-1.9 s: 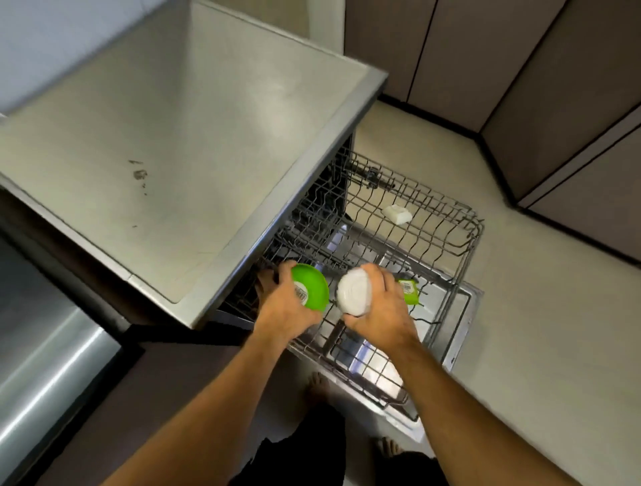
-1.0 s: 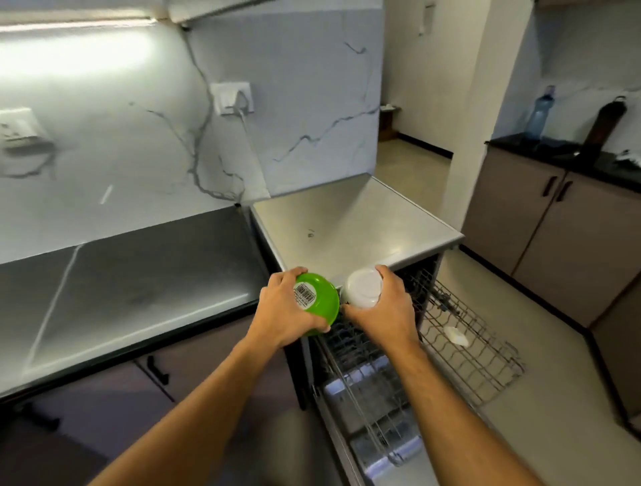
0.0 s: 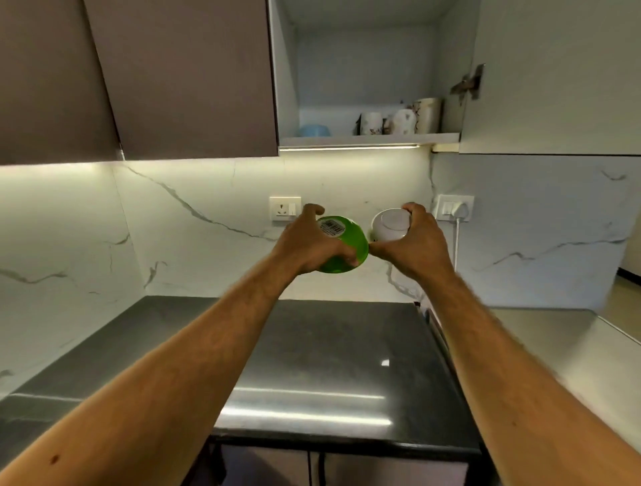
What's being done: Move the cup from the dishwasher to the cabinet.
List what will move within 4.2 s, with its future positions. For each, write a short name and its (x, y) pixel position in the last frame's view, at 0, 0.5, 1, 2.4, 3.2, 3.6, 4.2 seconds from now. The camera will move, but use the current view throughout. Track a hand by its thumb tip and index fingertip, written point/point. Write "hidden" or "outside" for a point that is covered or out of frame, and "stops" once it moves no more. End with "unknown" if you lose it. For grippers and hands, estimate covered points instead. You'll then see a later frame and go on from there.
round green bowl: (342, 243) (333, 178) (327, 112) (321, 142) (321, 137) stops
white floral bowl: (390, 226) (375, 159) (370, 100) hidden (340, 131) stops
left hand: (356, 253)/(325, 207) (344, 183)/(317, 148) (347, 113)/(318, 96) (335, 125)/(316, 129) (332, 126)/(310, 123) (327, 135)/(311, 123) (319, 131)/(310, 117)
right hand: (361, 240)/(401, 204) (352, 179)/(385, 142) (354, 113)/(382, 79) (326, 128)/(336, 130) (327, 119)/(348, 122) (336, 116)/(356, 124) (330, 125)/(353, 118)

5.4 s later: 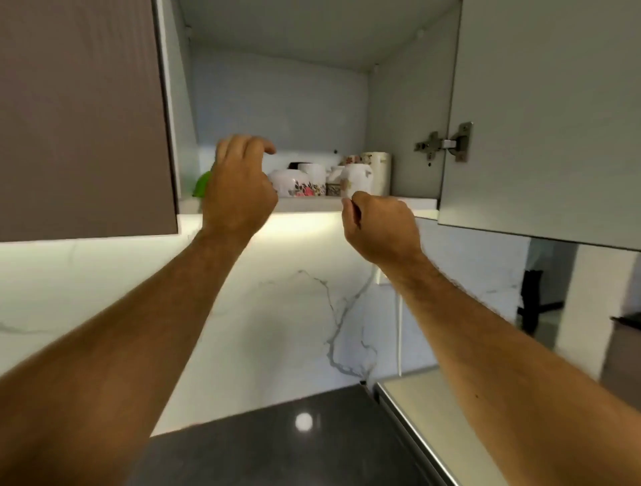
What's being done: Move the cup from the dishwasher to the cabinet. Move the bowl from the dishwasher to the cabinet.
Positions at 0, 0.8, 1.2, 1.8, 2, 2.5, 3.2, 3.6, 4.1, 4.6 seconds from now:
left hand: (261, 185)/(276, 159) outside/(541, 483) outside outside outside unknown
right hand: (351, 202)/(358, 223) outside outside outside unknown

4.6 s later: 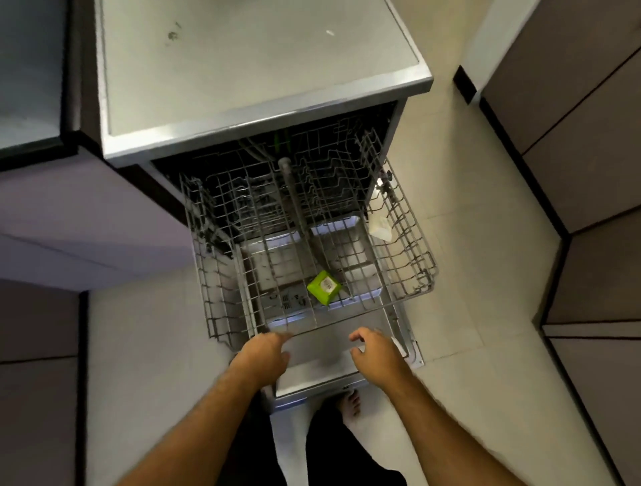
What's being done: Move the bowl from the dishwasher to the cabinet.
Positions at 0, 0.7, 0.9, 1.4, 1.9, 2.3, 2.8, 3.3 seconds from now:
left hand: (288, 349)/(292, 331) (167, 352)/(153, 309) outside unknown
right hand: (353, 343)/(350, 332) (233, 336)/(230, 316) (114, 346)/(108, 318) unknown

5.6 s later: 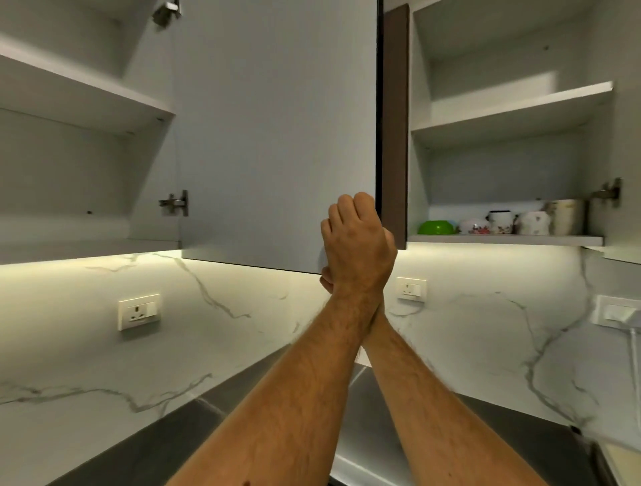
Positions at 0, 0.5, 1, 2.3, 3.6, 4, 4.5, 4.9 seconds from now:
plain brown cabinet door: (280, 130) (279, 165) (278, 169) (336, 201) stops
brown cabinet door with taped drawing: (623, 120) (623, 120) (623, 120) outside (508, 135) (515, 152) (510, 171) (510, 171)
left hand: (380, 228)/(367, 213) (397, 234)/(385, 218) (401, 242)/(387, 217) outside (458, 259)/(440, 225) (463, 252)/(440, 227) (455, 254)/(439, 229) (448, 331)/(435, 296)

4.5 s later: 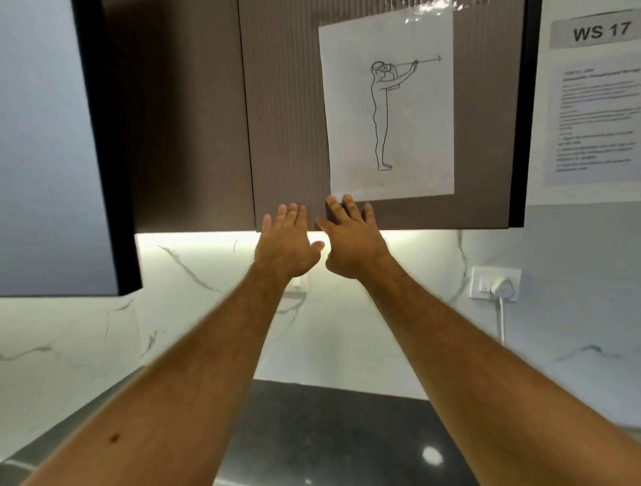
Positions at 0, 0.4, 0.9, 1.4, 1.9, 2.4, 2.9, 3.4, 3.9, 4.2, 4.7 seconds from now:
left hand: (322, 236)/(301, 200) (306, 363)/(288, 306) outside unknown
right hand: (322, 252)/(316, 209) (304, 373)/(316, 329) outside unknown

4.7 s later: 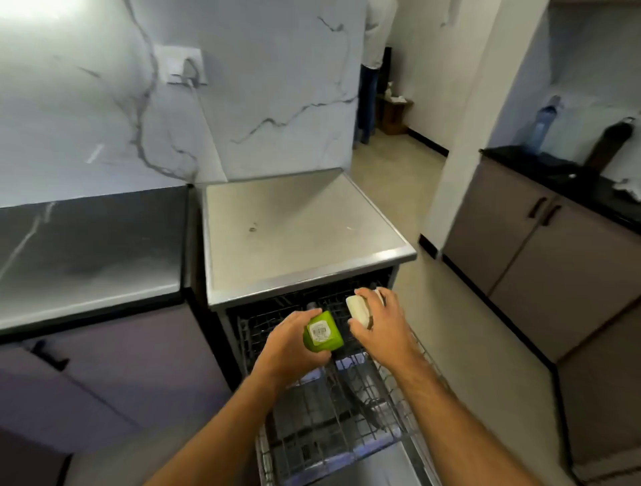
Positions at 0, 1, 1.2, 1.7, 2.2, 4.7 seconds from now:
small green square cup: (322, 333) outside hidden hidden hidden hidden
small white square cup: (362, 309) outside hidden hidden hidden hidden
left hand: (327, 354)/(318, 310) outside unknown
right hand: (349, 323)/(356, 292) outside unknown

